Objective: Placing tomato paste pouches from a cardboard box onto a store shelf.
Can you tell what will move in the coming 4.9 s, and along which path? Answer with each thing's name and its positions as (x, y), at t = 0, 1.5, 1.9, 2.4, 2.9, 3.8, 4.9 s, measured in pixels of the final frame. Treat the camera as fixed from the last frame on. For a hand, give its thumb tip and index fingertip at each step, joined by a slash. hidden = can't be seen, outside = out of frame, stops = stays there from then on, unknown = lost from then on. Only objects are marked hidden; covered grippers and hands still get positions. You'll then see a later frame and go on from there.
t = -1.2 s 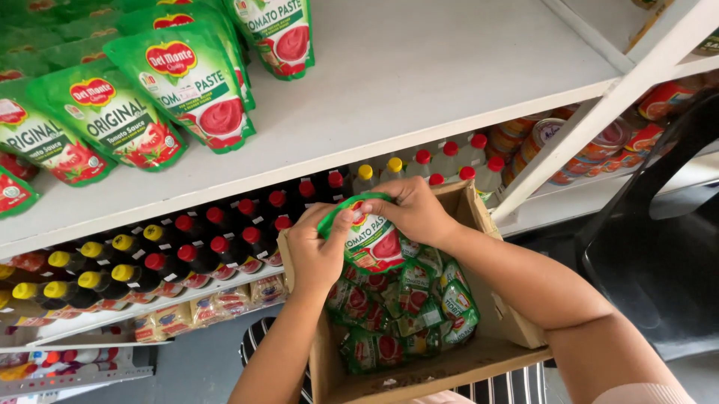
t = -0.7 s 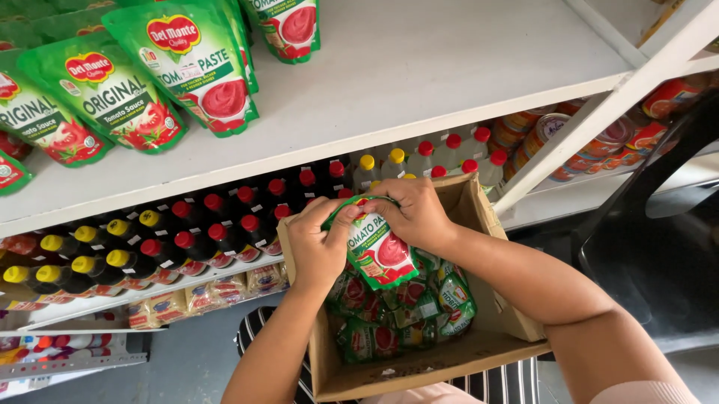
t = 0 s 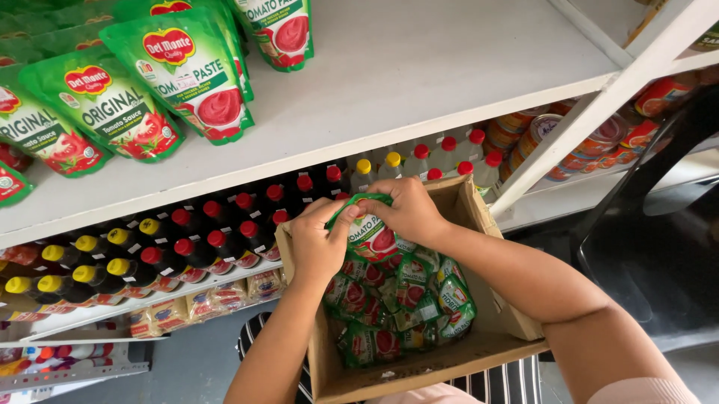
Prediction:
green Del Monte tomato paste pouch: (368, 229) (369, 228) (368, 232) (375, 185) (384, 178) (363, 223) (346, 133)
left hand: (357, 207)/(354, 202) (349, 205)/(341, 203) (344, 199)/(331, 194) (362, 228)/(350, 225) (381, 226)/(351, 205) (331, 196)/(329, 212) (284, 114)/(292, 132)
right hand: (361, 205)/(366, 198) (363, 201)/(364, 202) (364, 193)/(362, 193) (400, 156)/(377, 161) (411, 151)/(384, 155) (379, 196)/(375, 215) (374, 144)/(366, 133)

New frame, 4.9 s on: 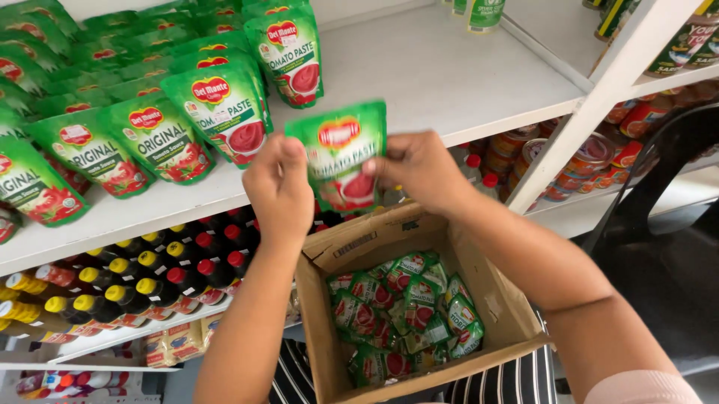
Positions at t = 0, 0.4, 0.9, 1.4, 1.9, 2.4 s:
green Del Monte tomato paste pouch: (342, 156) (303, 59) (290, 66) (288, 75) stops
left hand: (292, 143)/(299, 157) (269, 114)/(281, 131) (303, 125)/(293, 151) (310, 130)/(299, 151) (312, 138)/(301, 157) (373, 271)/(366, 255)
right hand: (366, 164)/(359, 156) (323, 61)/(320, 61) (308, 62)/(306, 64) (305, 82)/(307, 78) (351, 106)/(360, 77) (406, 283)/(395, 265)

